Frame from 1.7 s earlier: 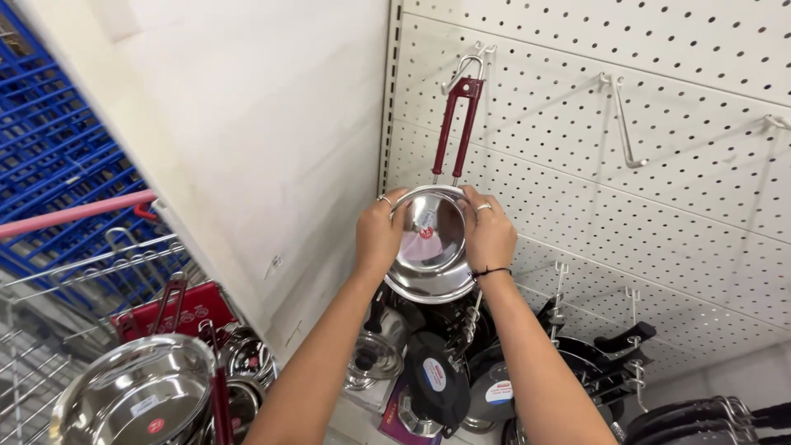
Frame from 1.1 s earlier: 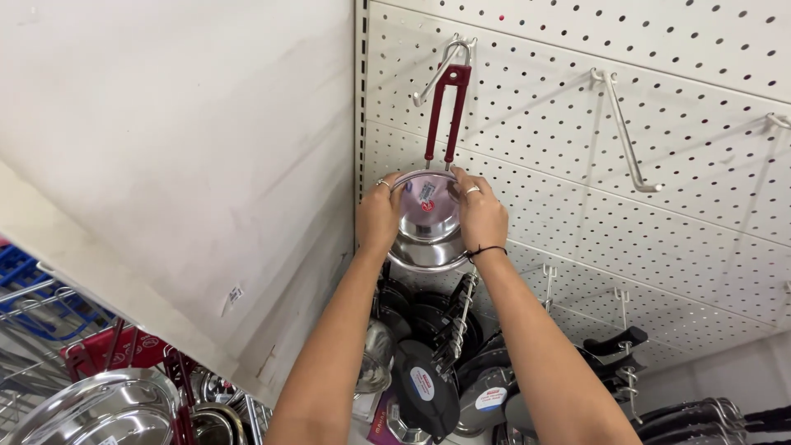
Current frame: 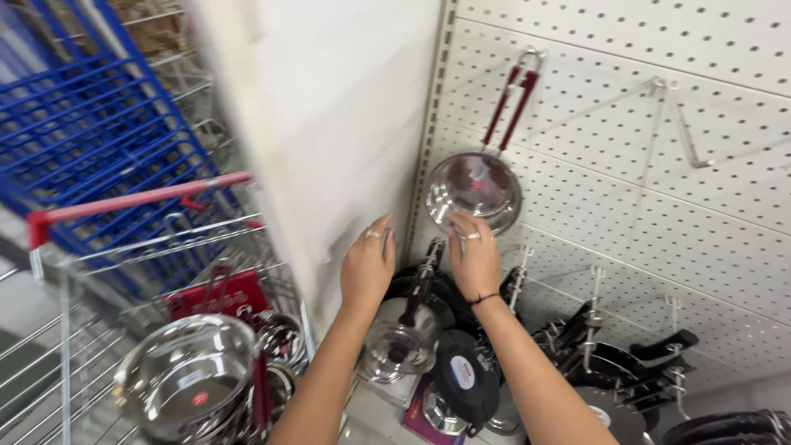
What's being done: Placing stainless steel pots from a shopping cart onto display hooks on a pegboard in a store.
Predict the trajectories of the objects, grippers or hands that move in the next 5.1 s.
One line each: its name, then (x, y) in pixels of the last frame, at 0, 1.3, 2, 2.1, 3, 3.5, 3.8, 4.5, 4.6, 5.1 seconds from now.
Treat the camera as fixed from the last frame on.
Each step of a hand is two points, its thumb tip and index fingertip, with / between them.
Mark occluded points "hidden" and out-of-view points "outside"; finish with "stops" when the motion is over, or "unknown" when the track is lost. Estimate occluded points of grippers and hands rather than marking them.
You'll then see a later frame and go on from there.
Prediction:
large steel saucepan with maroon handle: (189, 375) (189, 375) (208, 373) (211, 367) (227, 363) (223, 400) (230, 427) outside outside outside
left hand: (390, 232)/(388, 217) outside (194, 437)/(183, 424) (193, 433)/(178, 419) (212, 411)/(194, 411) outside/(176, 438) outside outside outside outside
right hand: (451, 232)/(452, 216) (265, 442)/(267, 419) (259, 400)/(285, 385) (264, 390)/(288, 382) (270, 390)/(274, 391) (287, 398)/(294, 389) (293, 393)/(308, 385) outside outside outside

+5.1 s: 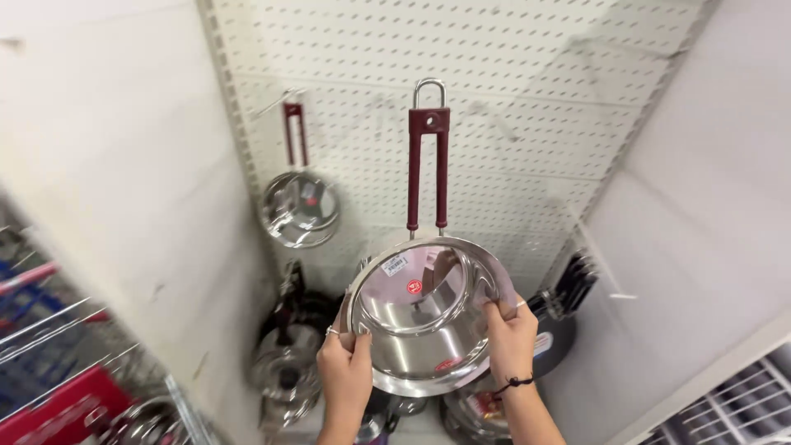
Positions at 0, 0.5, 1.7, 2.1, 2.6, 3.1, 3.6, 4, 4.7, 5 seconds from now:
large steel saucepan with maroon handle: (426, 315) (536, 287) (524, 286) (513, 283) (498, 266) (488, 240) (483, 227) (484, 221) (489, 220) (494, 218)
left hand: (367, 333)/(361, 342) (470, 299)/(464, 298) (469, 299)/(459, 294) (461, 296)/(453, 289) (453, 280)/(438, 256) (449, 245)/(433, 230) (449, 228)/(433, 218) (451, 227)/(429, 218) (458, 223)/(434, 206) (444, 243)/(422, 229)
right hand: (486, 300)/(485, 289) (584, 283)/(583, 275) (563, 286)/(565, 278) (549, 283)/(550, 275) (533, 266)/(532, 260) (520, 243)/(527, 236) (516, 231)/(521, 224) (513, 223)/(525, 214) (509, 229)/(538, 218) (511, 235)/(536, 223)

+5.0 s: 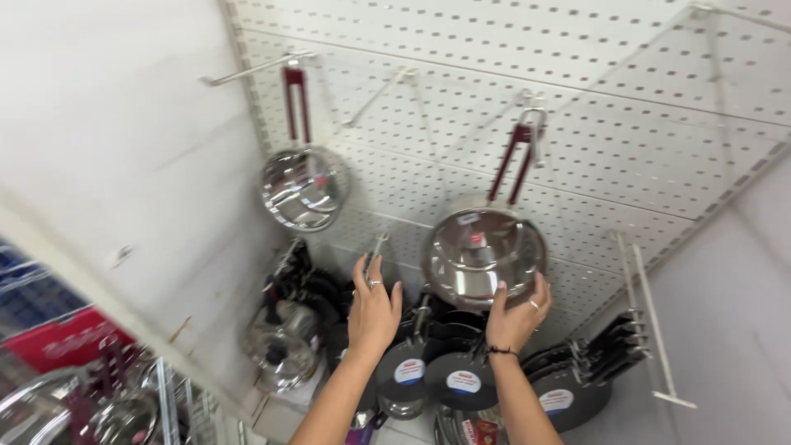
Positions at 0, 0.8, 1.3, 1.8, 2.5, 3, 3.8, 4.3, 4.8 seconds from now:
large steel saucepan with maroon handle: (483, 257) hidden hidden hidden hidden hidden (499, 250) stops
small steel saucepan with maroon handle: hidden outside outside outside outside outside outside (490, 434) (671, 316)
left hand: (399, 284)/(375, 258) outside outside outside outside outside (150, 443)/(155, 411) (434, 394)/(436, 359) (614, 282)/(616, 249)
right hand: (501, 284)/(540, 275) (173, 434)/(183, 411) outside outside outside outside/(117, 422) (249, 436)/(258, 410) (562, 409)/(573, 394) (734, 297)/(741, 286)

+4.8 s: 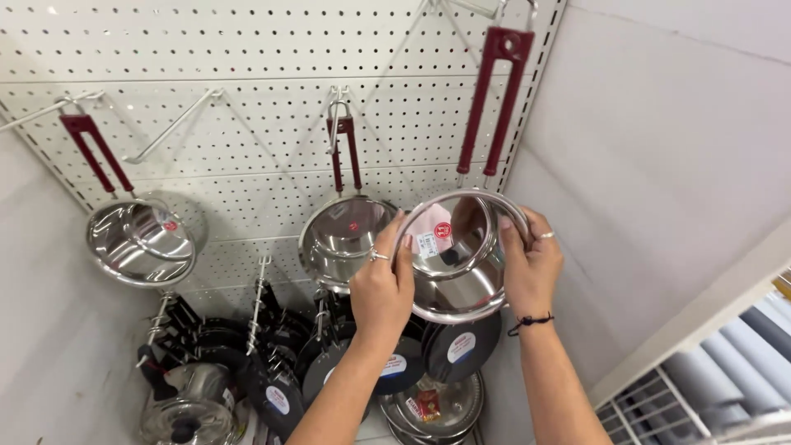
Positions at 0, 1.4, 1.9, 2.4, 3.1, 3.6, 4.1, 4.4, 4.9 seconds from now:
small steel saucepan with maroon handle: (460, 255) (432, 172) (429, 173) (451, 167) stops
left hand: (406, 242)/(399, 213) (396, 167)/(390, 144) (396, 166)/(386, 149) (323, 229)/(313, 202) outside outside outside outside outside
right hand: (505, 221)/(509, 209) (463, 143)/(465, 130) (459, 151)/(474, 135) (444, 193)/(451, 185) outside outside outside outside outside

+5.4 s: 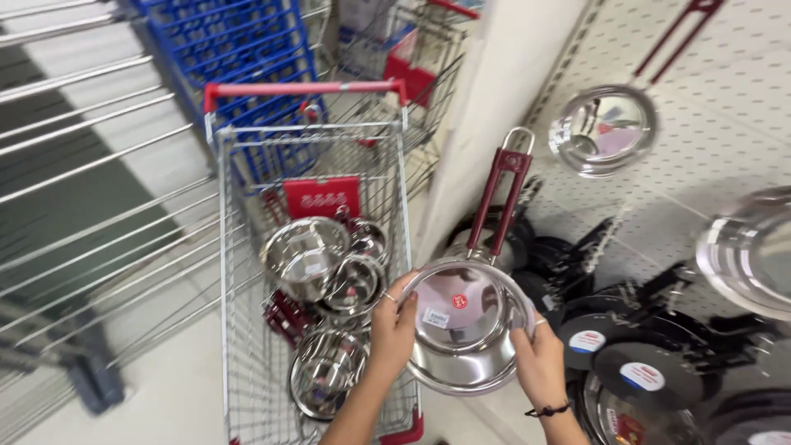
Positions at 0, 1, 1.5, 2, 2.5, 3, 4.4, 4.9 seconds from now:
small steel saucepan with maroon handle: (466, 325) (584, 227) (598, 194) (626, 165) (633, 161) (662, 137) stops
large steel saucepan with maroon handle: (307, 257) (307, 257) (307, 257) (307, 257) (307, 257) (307, 257) (330, 248) (330, 259)
left hand: (414, 297)/(417, 274) (545, 190)/(549, 172) (556, 165)/(558, 152) (581, 138)/(585, 123) (582, 139)/(581, 120) (536, 168)/(536, 150) (311, 305)/(309, 302) (311, 303)/(304, 302)
right hand: (517, 329)/(524, 306) (651, 234)/(659, 206) (647, 206)/(654, 179) (653, 178)/(662, 159) (646, 183)/(665, 164) (574, 185)/(594, 162) (342, 272)/(350, 279) (347, 291)/(342, 289)

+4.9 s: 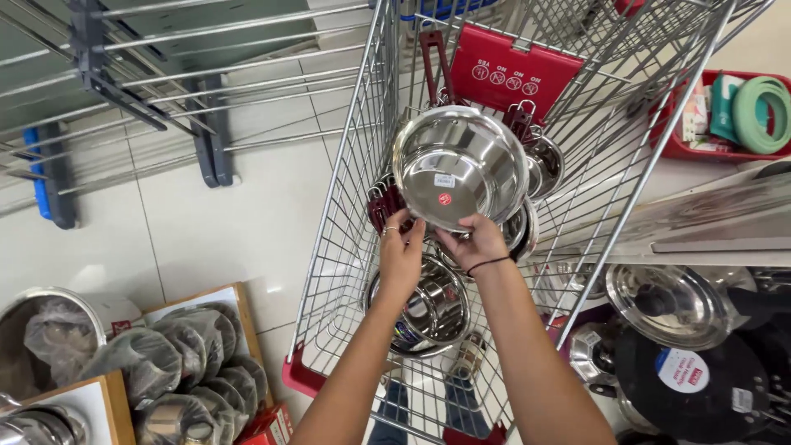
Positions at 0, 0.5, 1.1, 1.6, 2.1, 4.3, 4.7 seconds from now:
large steel saucepan with maroon handle: (460, 168) (465, 232) (600, 314) outside hidden outside outside
left hand: (421, 222)/(409, 211) (417, 257)/(404, 238) (474, 318)/(467, 245) outside outside outside outside
right hand: (463, 220)/(454, 211) (477, 290)/(469, 283) (638, 307)/(643, 292) outside outside unknown

